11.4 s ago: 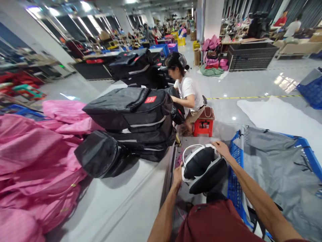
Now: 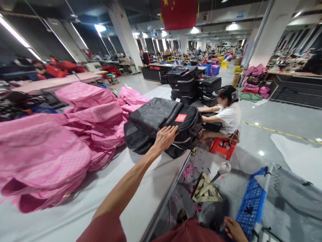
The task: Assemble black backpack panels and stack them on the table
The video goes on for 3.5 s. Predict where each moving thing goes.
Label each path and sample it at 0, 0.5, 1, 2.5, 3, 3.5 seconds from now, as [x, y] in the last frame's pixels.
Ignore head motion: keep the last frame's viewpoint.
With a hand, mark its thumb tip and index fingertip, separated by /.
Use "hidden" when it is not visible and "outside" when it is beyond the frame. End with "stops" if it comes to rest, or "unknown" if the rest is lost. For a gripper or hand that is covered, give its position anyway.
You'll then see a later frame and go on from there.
black backpack with white lining: [165, 120] [170, 183] [153, 194] [162, 176] [171, 181] [181, 188]
left hand: [178, 133]/[178, 127] [164, 205]/[164, 202] [145, 197]/[145, 194] [142, 200]/[144, 195] unknown

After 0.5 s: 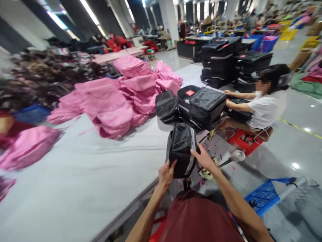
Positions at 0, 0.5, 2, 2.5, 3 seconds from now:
black backpack with white lining: [181, 149] [167, 151] [176, 143] [182, 148] [190, 155]
left hand: [174, 161]/[174, 160] [162, 150]/[162, 149] [159, 151]/[162, 150] unknown

